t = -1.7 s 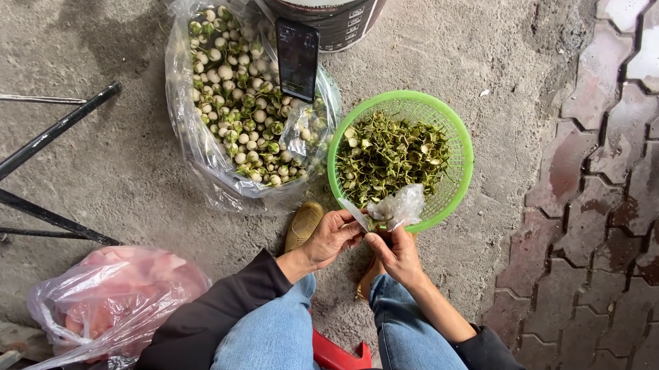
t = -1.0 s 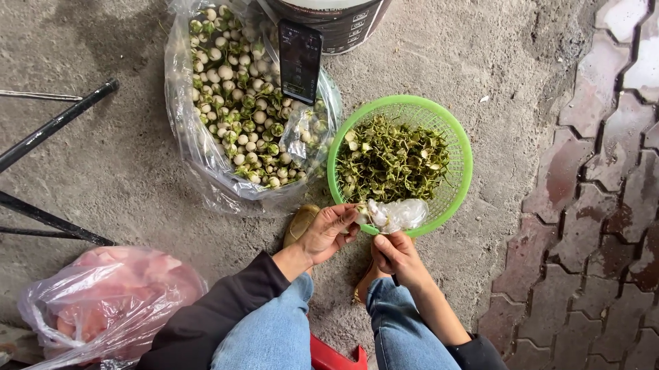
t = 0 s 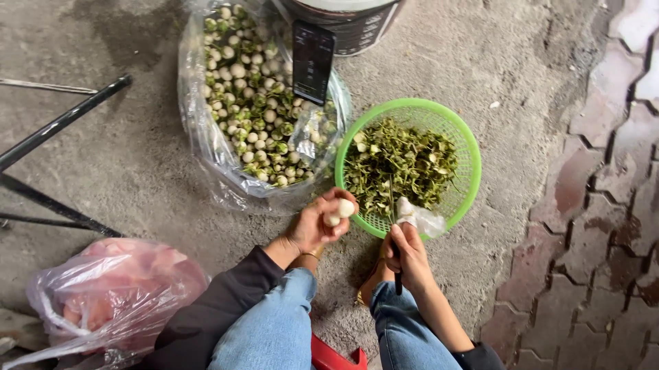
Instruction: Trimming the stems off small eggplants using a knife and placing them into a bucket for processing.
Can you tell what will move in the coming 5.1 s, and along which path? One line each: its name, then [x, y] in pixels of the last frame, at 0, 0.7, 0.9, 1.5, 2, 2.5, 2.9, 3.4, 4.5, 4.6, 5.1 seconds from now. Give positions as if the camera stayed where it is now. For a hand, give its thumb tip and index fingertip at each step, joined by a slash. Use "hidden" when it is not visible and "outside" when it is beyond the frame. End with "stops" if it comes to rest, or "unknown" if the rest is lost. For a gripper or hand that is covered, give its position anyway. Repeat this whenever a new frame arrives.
small knife with black handle: [394, 232] [391, 236] [389, 239] [373, 238] [375, 229] [381, 246] [390, 245] [391, 236] [379, 237] [375, 239] [372, 231]
small round white eggplant: hidden [265, 155] [270, 151] [366, 216] [375, 229] [369, 221] [353, 218] hidden hidden hidden hidden
small round white eggplant: hidden hidden hidden hidden hidden hidden hidden [253, 148] [344, 200] [365, 219] [367, 228]
left hand: [338, 200]/[348, 193] [271, 161]/[263, 154] [271, 154]/[266, 146] [365, 217]/[367, 208] [371, 232]/[373, 225] [376, 232]/[372, 216] [354, 217]/[361, 209] [257, 152]/[257, 144] [338, 192]/[340, 189] [360, 210]/[363, 207] [367, 230]/[370, 225]
right hand: [396, 225]/[391, 236] [392, 223]/[387, 239] [388, 224]/[383, 239] [373, 240]/[371, 253] [379, 239]/[380, 230] [381, 245]/[369, 235] [389, 231]/[383, 235] [390, 227]/[390, 239] [373, 233]/[375, 243] [371, 236]/[373, 244] [375, 240]/[375, 235]

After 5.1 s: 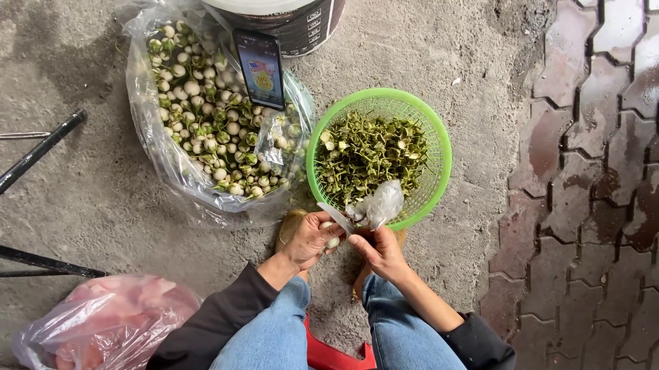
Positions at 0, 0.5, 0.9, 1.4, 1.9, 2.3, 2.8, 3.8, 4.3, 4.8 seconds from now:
small knife with black handle: [349, 228] [359, 224] [372, 243] [371, 247] [373, 244] [368, 244] [348, 234] [366, 236] [366, 231] [359, 240]
small round white eggplant: hidden hidden hidden hidden [229, 181] [234, 170] [339, 218] [345, 226] [337, 228] [329, 230]
small round white eggplant: hidden hidden hidden hidden hidden hidden hidden hidden [251, 163] [300, 191]
left hand: [345, 228]/[347, 222] [334, 216]/[340, 207] outside [222, 190]/[211, 178] [235, 186]/[231, 174] [244, 174]/[233, 163] [343, 225]/[340, 206] [350, 235]/[345, 216] [253, 171]/[245, 162] [301, 195]/[299, 177]
right hand: [353, 237]/[353, 232] [358, 228]/[362, 240] [365, 221]/[369, 234] [363, 221]/[369, 231] [365, 221]/[366, 228] [361, 222]/[365, 233] [349, 240]/[344, 240] [364, 234]/[364, 241] [367, 226]/[370, 235] [356, 232]/[359, 242]

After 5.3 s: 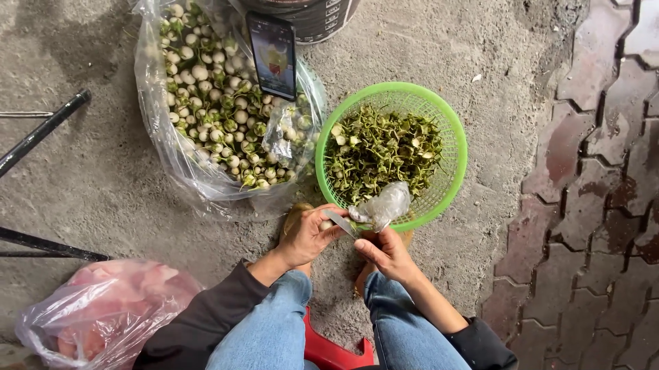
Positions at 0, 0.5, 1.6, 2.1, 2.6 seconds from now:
small knife with black handle: [354, 234] [369, 242] [373, 221] [377, 210] [382, 198]
small round white eggplant: hidden hidden hidden [348, 194] [378, 206]
left hand: [348, 228]/[351, 218] [354, 226]/[357, 210] [239, 165]/[237, 168] [351, 196]/[350, 184] [374, 207]/[375, 198]
right hand: [360, 242]/[355, 231] [371, 239]/[364, 229] [368, 210]/[369, 216] unknown

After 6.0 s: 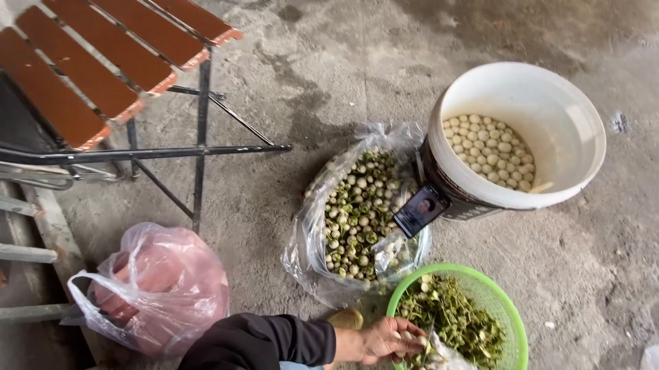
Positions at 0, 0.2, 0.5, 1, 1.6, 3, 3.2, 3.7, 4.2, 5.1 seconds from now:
small knife with black handle: hidden [417, 367] [416, 364] outside [407, 365] hidden outside outside [429, 367] outside
small round white eggplant: [421, 343] [421, 351] [417, 354] [419, 351] [409, 352] [418, 355] [417, 349] [402, 344] hidden hidden
left hand: [419, 344]/[423, 337] [419, 353]/[421, 348] [418, 357]/[422, 357] [417, 356]/[420, 347] [411, 356]/[415, 350] [417, 352]/[425, 350] [415, 347]/[421, 341] [407, 332]/[413, 339] [336, 262]/[335, 256] [342, 249]/[340, 249]

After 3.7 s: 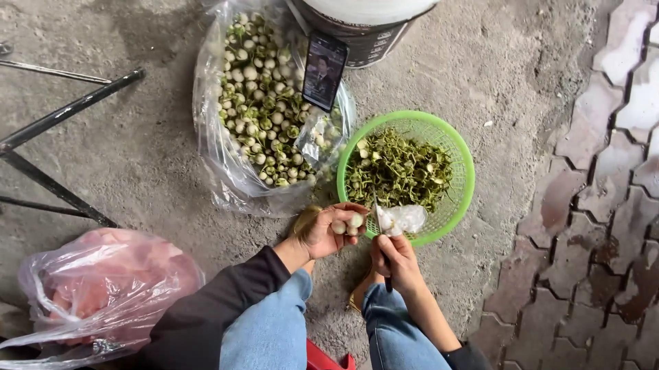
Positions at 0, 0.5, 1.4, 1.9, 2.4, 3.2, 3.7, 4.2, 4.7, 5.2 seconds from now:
small knife with black handle: [382, 241] [384, 227] [385, 230] [374, 243] [369, 235] [372, 241] [391, 234] [384, 247] [383, 240] [393, 234]
small round white eggplant: hidden [271, 166] [272, 167] [359, 220] [367, 228] [366, 226] [373, 228] [367, 224] [362, 222] hidden
left hand: [355, 207]/[363, 210] [276, 171]/[273, 166] [268, 158]/[267, 159] [358, 219]/[360, 210] [368, 228]/[365, 224] [373, 234]/[367, 224] [376, 231]/[375, 220] [369, 228]/[370, 219] [359, 220]/[366, 214] [252, 129]/[248, 124]
right hand: [382, 238]/[377, 245] [386, 219]/[387, 232] [387, 220]/[386, 232] [373, 240]/[371, 251] [371, 241]/[371, 243] [374, 249]/[371, 231] [394, 234]/[387, 233] [385, 240]/[375, 235] [384, 242]/[380, 248] [393, 229]/[387, 251]

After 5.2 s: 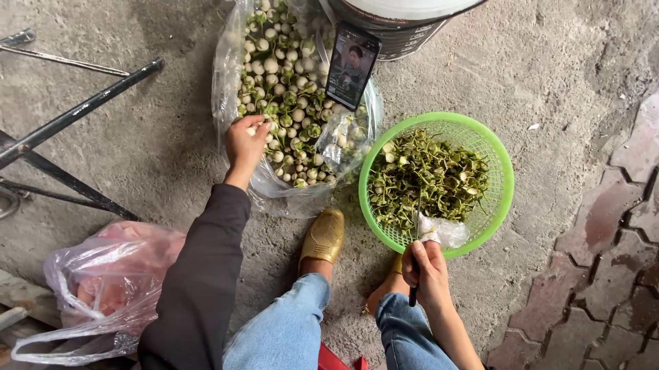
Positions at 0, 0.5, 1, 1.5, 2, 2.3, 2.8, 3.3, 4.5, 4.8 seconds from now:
small knife with black handle: [416, 247] [407, 251] [391, 260] [387, 252] [398, 249] [407, 260] [404, 254] [398, 258] [412, 247] [409, 250]
small round white eggplant: [268, 125] [273, 139] [381, 228] [385, 239] [390, 242] [386, 232] [388, 235] [388, 230] hidden hidden
left hand: [270, 124]/[266, 119] [272, 141]/[274, 136] [378, 235]/[382, 221] [387, 245]/[388, 230] [398, 253]/[397, 234] [388, 238]/[388, 225] [391, 239]/[389, 232] [402, 244]/[393, 221] outside [258, 61]/[258, 47]
right hand: [416, 241]/[409, 264] [407, 240]/[404, 261] [388, 256]/[389, 270] [390, 262]/[390, 250] [398, 247]/[398, 238] [409, 251]/[403, 253] [405, 246]/[397, 247] [402, 252]/[393, 249] [409, 242]/[409, 258] [410, 242]/[403, 243]

